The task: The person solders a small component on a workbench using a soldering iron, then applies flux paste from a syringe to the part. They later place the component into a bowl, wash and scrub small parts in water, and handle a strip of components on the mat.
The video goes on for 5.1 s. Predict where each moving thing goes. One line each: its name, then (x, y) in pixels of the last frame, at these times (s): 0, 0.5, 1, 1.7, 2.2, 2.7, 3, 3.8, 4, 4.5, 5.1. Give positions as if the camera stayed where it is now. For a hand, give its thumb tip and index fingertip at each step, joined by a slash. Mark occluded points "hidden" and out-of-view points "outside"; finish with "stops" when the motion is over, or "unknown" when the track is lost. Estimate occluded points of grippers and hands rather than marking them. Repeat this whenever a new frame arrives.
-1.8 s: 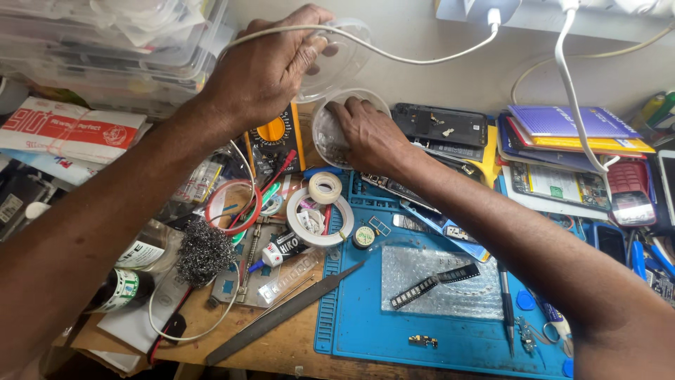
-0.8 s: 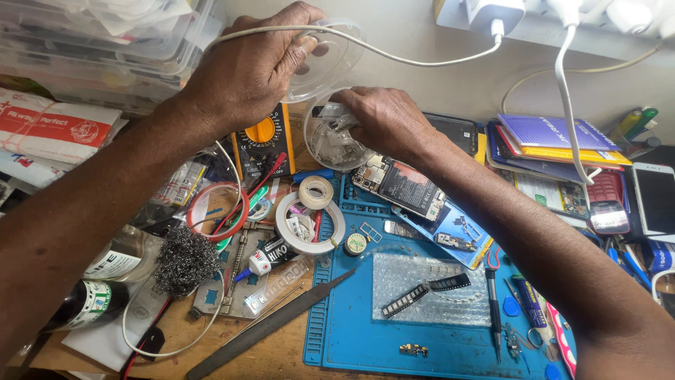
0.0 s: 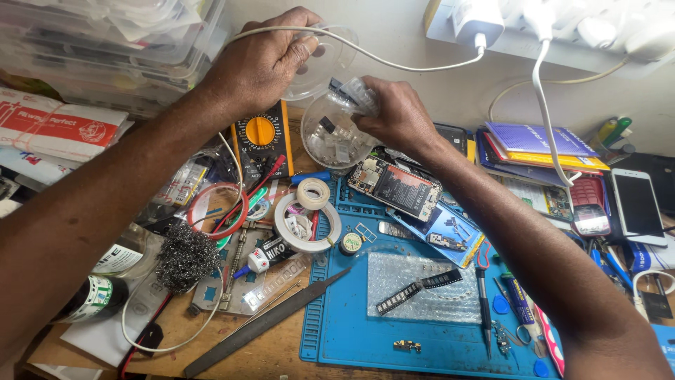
clear round plastic tub with hinged lid: (337, 131) (337, 131) (355, 183) (314, 319) (293, 331) (289, 307) stops
bunch of clear component strips: (353, 97) (387, 111) (482, 191) (494, 348) outside outside outside outside outside (424, 344) (452, 332)
left hand: (314, 41)/(316, 27) (291, 20)/(295, 23) (296, 159)/(309, 163) (275, 208)/(285, 195) (264, 247)/(260, 243) (326, 274)/(327, 270) (316, 283)/(327, 272) (275, 315)/(284, 318) (278, 323)/(286, 326) (380, 299)/(368, 303) (280, 303)/(265, 298)
right hand: (358, 120)/(355, 96) (373, 140)/(373, 123) (449, 225)/(450, 199) (454, 379)/(452, 332) outside/(480, 333) outside/(466, 342) outside/(477, 346) outside/(472, 349) outside/(474, 354) (410, 361)/(410, 301) (441, 338)/(445, 294)

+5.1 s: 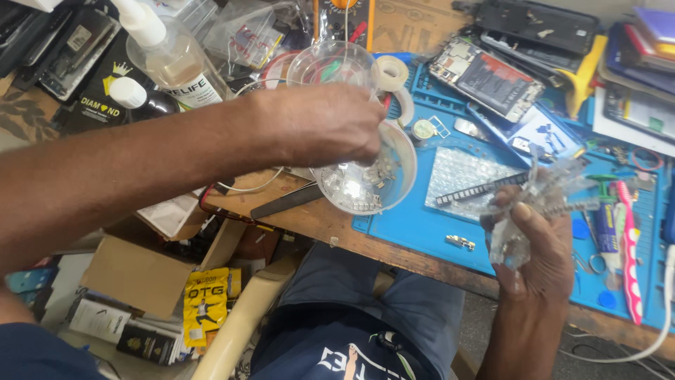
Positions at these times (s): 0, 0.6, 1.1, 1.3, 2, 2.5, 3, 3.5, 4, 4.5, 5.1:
bunch of clear component strips: (530, 209) (542, 214) (528, 231) (524, 234) (500, 199) (551, 208) (551, 210) (552, 213) (550, 220) (551, 223) (533, 228)
left hand: (354, 150)/(340, 143) (321, 150)/(338, 150) (334, 140)/(351, 151) (335, 143)/(351, 152) (488, 162)/(509, 133) (340, 182)/(356, 161) (330, 126)/(341, 128) (337, 153)/(336, 154) (331, 130)/(333, 132) (329, 132)/(332, 131) (331, 131)/(326, 125)
right hand: (517, 209)/(531, 175) (523, 215)/(534, 189) (512, 229)/(526, 192) (506, 232)/(523, 194) (471, 189)/(485, 157) (529, 206)/(544, 197) (532, 215)/(551, 201) (532, 214)/(552, 202) (533, 222)/(553, 209) (531, 226)/(553, 212) (512, 222)/(528, 207)

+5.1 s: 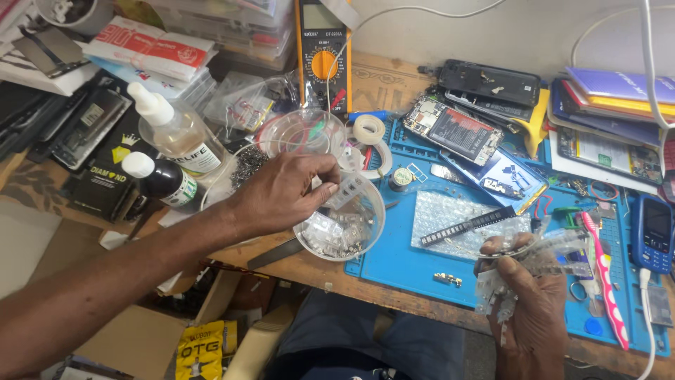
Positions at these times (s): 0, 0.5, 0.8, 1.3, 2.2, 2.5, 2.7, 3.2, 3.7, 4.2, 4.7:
bunch of clear component strips: (524, 266) (519, 286) (516, 291) (515, 293) (513, 290) (513, 288) (514, 283) (524, 270) (515, 268) (514, 272) (519, 282)
short clear strip of connectors: (344, 194) (335, 205) (332, 206) (333, 207) (336, 205) (332, 205) hidden hidden hidden hidden hidden
left hand: (333, 189)/(328, 184) (321, 207)/(317, 201) (318, 210)/(312, 210) (319, 211)/(313, 211) (323, 209)/(321, 195) (326, 209)/(325, 193) (309, 197)/(324, 190) (334, 204)/(336, 202) (325, 182)/(330, 195) (319, 185)/(325, 197) (332, 190)/(339, 191)
right hand: (504, 262)/(517, 246) (498, 277)/(511, 259) (495, 283)/(507, 265) (494, 285)/(507, 266) (492, 282)/(507, 264) (495, 282)/(509, 262) (497, 284)/(509, 274) (504, 278)/(519, 262) (499, 265)/(505, 257) (499, 269)/(505, 258) (503, 276)/(512, 266)

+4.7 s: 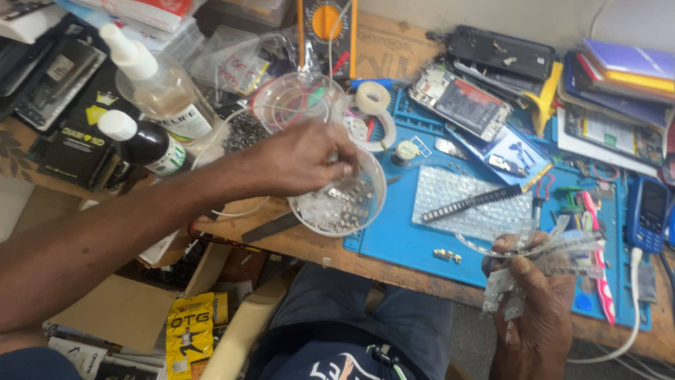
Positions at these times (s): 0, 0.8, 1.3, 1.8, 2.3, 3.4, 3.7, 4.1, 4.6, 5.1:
bunch of clear component strips: (536, 266) (552, 265) (539, 234) (539, 233) (537, 242) (533, 248) (534, 247) (540, 244) (544, 254) (559, 273)
left hand: (349, 168)/(355, 169) (322, 176)/(334, 170) (332, 180)/(334, 180) (322, 169)/(322, 167) (328, 157)/(337, 154) (332, 186)/(330, 184) (334, 182)/(330, 180) (332, 183)/(333, 181) (319, 159)/(316, 159) (319, 164)/(312, 165)
right hand: (520, 261)/(529, 251) (537, 265)/(549, 251) (529, 239)/(532, 227) (529, 237)/(534, 223) (534, 241)/(540, 226) (538, 245)/(545, 231) (541, 245)/(545, 230) (538, 245)/(544, 228) (548, 253)/(548, 246) (552, 266)/(549, 260)

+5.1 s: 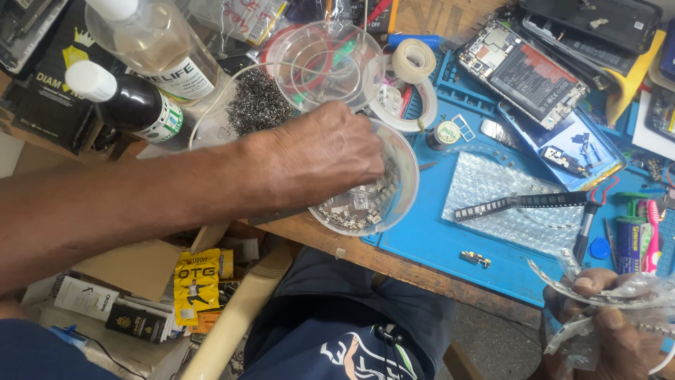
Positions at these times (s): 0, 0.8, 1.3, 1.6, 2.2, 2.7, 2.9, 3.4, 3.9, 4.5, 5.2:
bunch of clear component strips: (609, 308) (605, 321) (600, 321) (585, 305) (575, 295) (567, 253) (556, 260) (547, 289) (532, 285) (527, 286) (507, 277)
short clear strip of connectors: hidden hidden hidden hidden hidden hidden hidden (340, 194) (342, 193) (358, 208) (465, 282)
left hand: (347, 158)/(338, 159) (340, 147)/(343, 154) (363, 146)/(368, 141) (333, 173)/(328, 170) (333, 174)/(335, 172) (327, 180)/(310, 178) (317, 186)/(306, 180) (338, 183)/(331, 180) (347, 185)/(342, 176) (359, 209)/(342, 199) (452, 292)/(472, 269)
right hand: (602, 300)/(597, 290) (602, 327)/(607, 315) (600, 322)/(584, 312) (596, 302)/(585, 301) (588, 282)/(576, 274) (544, 255)/(563, 238) (530, 258)/(546, 243) (526, 282)/(547, 259) (506, 281)/(527, 258) (503, 282)/(522, 261) (500, 276)/(511, 248)

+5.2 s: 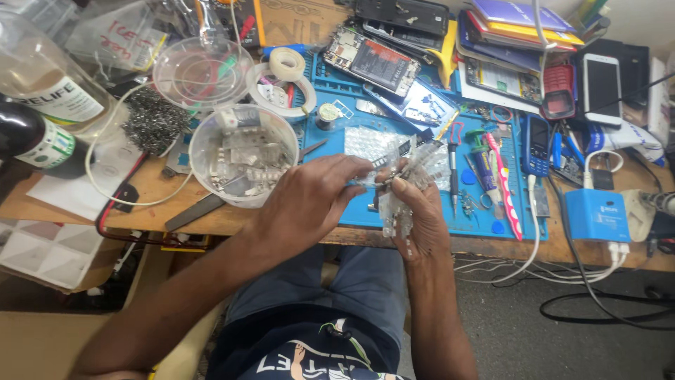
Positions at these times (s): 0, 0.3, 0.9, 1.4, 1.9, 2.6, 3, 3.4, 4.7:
bunch of clear component strips: (406, 184) (415, 181) (408, 184) (414, 184) (416, 185) (415, 162) (252, 119) (242, 168) (254, 161)
short clear strip of connectors: (366, 178) (384, 170) (364, 165) (366, 174) (362, 173) hidden hidden hidden hidden
left hand: (360, 191)/(367, 166) (364, 179)/(375, 168) (351, 173)/(355, 152) (376, 185)/(368, 169) (374, 182)/(370, 158) (361, 194)/(371, 144) (239, 174)/(237, 162) (220, 148)/(217, 105) (238, 135)/(229, 95)
right hand: (399, 182)/(403, 164) (408, 174)/(405, 157) (392, 176)/(395, 156) (403, 181)/(395, 161) (405, 183)/(396, 160) (393, 147)/(406, 120) (243, 134)/(252, 79) (237, 166)/(223, 134) (321, 104)/(317, 88)

